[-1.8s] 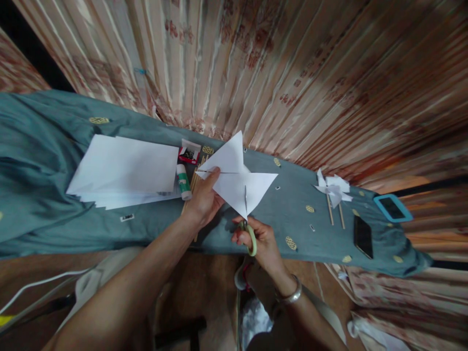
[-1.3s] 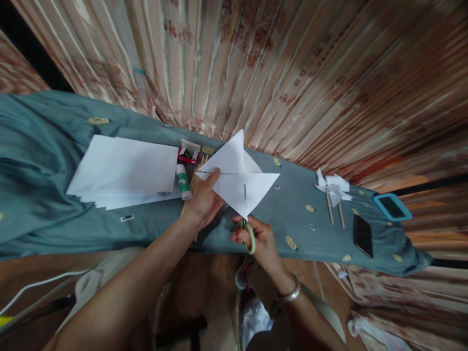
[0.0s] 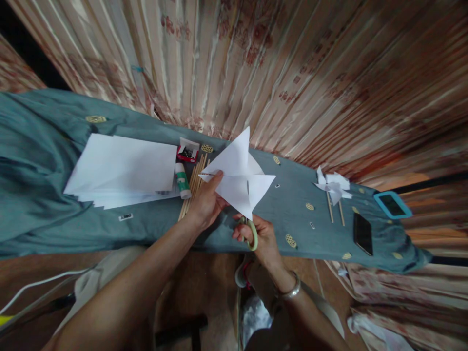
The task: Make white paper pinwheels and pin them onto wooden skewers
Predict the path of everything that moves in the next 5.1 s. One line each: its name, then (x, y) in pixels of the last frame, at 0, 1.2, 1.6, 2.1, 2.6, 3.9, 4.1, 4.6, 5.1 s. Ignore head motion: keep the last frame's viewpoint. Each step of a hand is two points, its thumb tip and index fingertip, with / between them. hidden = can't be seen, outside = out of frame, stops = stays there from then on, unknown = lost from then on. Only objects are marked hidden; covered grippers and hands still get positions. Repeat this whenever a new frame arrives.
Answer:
white paper square with diagonal cuts: (241, 177) (238, 174) (245, 190) (241, 199) (235, 200) stops
green-handled scissors: (250, 221) (281, 212) (289, 206) stops
green and white glue stick: (182, 181) (182, 181) (182, 181) (182, 181) (182, 181) (182, 181) (182, 181) (182, 179) (229, 177)
white glue stick cap: (186, 194) (186, 194) (186, 194) (186, 194) (186, 194) (186, 194) (186, 194) (169, 173) (211, 185)
left hand: (225, 170)/(228, 165) (219, 165)/(227, 162) (231, 183)/(234, 186) (243, 199)/(237, 186) (217, 194)/(220, 174) (171, 171)/(184, 167) (159, 172)/(171, 167) (163, 177)/(174, 158) (219, 190)/(222, 183)
right hand: (235, 227)/(232, 224) (273, 215)/(277, 208) (285, 211)/(294, 202) (290, 209)/(299, 200) (292, 210)/(296, 203) (253, 187)/(247, 184) (218, 186)/(214, 184) (188, 184)/(188, 176) (229, 179)/(226, 173)

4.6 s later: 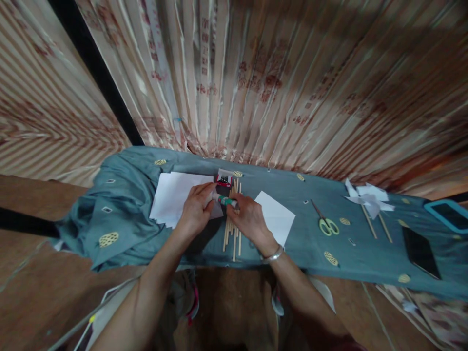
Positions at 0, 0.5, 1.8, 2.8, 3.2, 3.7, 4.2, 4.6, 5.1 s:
green and white glue stick: (225, 201) (265, 197) (286, 208) (280, 210) stops
white glue stick cap: (216, 197) (251, 205) hidden hidden hidden hidden hidden hidden hidden
left hand: (212, 200)/(219, 185) (260, 209)/(259, 202) (273, 228)/(272, 224) stops
right hand: (231, 205)/(229, 198) (270, 200)/(264, 194) (280, 213)/(279, 209) (274, 218)/(274, 214) stops

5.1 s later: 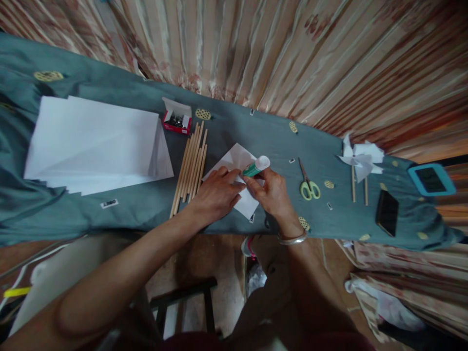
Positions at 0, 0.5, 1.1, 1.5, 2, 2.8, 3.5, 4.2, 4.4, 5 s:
green and white glue stick: (255, 168) (256, 167) (256, 170) (255, 171) (258, 169) (264, 166) (254, 163) (247, 167) (242, 167) (194, 150)
white glue stick cap: hidden hidden hidden hidden hidden (227, 168) (221, 165) (225, 168) (222, 167) (172, 156)
left hand: (238, 195)/(243, 189) (238, 195)/(243, 189) (238, 194)/(243, 188) (238, 194)/(244, 189) (237, 195)/(244, 190) (230, 170)/(235, 158) (231, 175)/(229, 158) (229, 176)/(226, 160) (226, 175)/(225, 160) (186, 161)/(185, 149)
right hand: (245, 177)/(247, 176) (246, 178)/(247, 176) (246, 179)/(248, 178) (245, 180)/(247, 179) (245, 178)/(247, 179) (266, 162)/(258, 162) (255, 163)/(253, 161) (249, 168)/(247, 164) (253, 164)/(243, 164) (249, 169)/(241, 162)

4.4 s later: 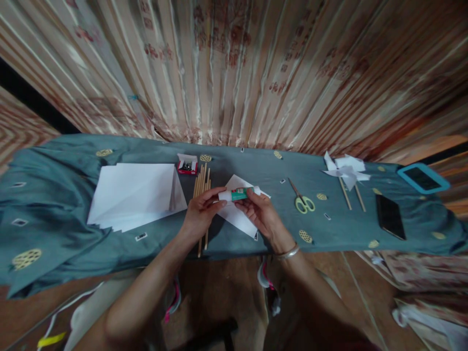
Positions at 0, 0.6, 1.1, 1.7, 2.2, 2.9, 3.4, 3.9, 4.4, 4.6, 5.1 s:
white paper square with diagonal cuts: (239, 207) (239, 207) (239, 207) (239, 207) (242, 200) (254, 205) (254, 205) (254, 204) (257, 209) stops
green and white glue stick: (240, 194) (204, 186) (187, 190) stops
white glue stick cap: (225, 196) (188, 193) (177, 198) (183, 204) stops
left hand: (229, 201)/(227, 190) (199, 195)/(196, 187) (186, 199)/(178, 185) (246, 229)/(246, 223) (245, 222)/(244, 220) (237, 218)/(245, 215) (238, 217)/(245, 215) (235, 221)/(244, 216) (243, 231)/(252, 222) (246, 234)/(254, 228) (251, 229)/(256, 228)
right hand: (247, 190)/(241, 191) (245, 195)/(239, 190) (263, 234)/(255, 213) (262, 232)/(251, 216) (255, 230)/(247, 224) (260, 238)/(254, 222) (252, 237)/(248, 224) (255, 231)/(250, 227) (264, 235)/(255, 229) (263, 240)/(258, 231) (265, 226)/(262, 226)

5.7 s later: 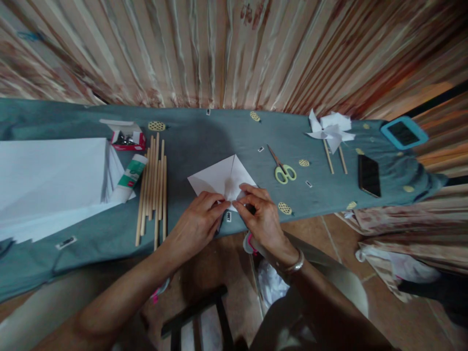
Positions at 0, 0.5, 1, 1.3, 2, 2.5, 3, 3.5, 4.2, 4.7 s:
left hand: (221, 213)/(233, 206) (217, 218)/(237, 198) (217, 222)/(242, 199) (216, 223)/(240, 199) (217, 223)/(240, 197) (217, 220)/(234, 198) (222, 218)/(234, 205) (222, 219)/(234, 205) (220, 216)/(232, 199) (208, 211)/(221, 193)
right hand: (236, 202)/(235, 206) (236, 201)/(236, 206) (239, 200)/(236, 206) (238, 200)/(236, 206) (237, 199)/(237, 206) (237, 196)/(236, 197) (239, 200)/(226, 193) (233, 197)/(221, 190) (248, 176)/(245, 162) (245, 178)/(247, 163)

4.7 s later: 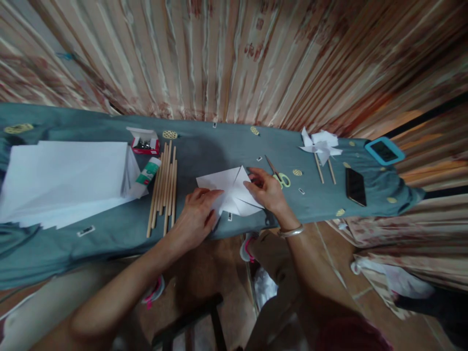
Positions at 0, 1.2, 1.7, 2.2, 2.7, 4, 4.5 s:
left hand: (212, 210)/(224, 194) (197, 195)/(207, 173) (217, 200)/(224, 193) (228, 203)/(233, 199) (223, 196)/(228, 195) (222, 197)/(230, 196) (224, 198)/(230, 198)
right hand: (245, 183)/(247, 170) (251, 204)/(252, 200) (254, 217)/(245, 199) (243, 225)/(234, 208) (243, 208)/(238, 211) (237, 194)/(236, 198) (236, 193)/(237, 198)

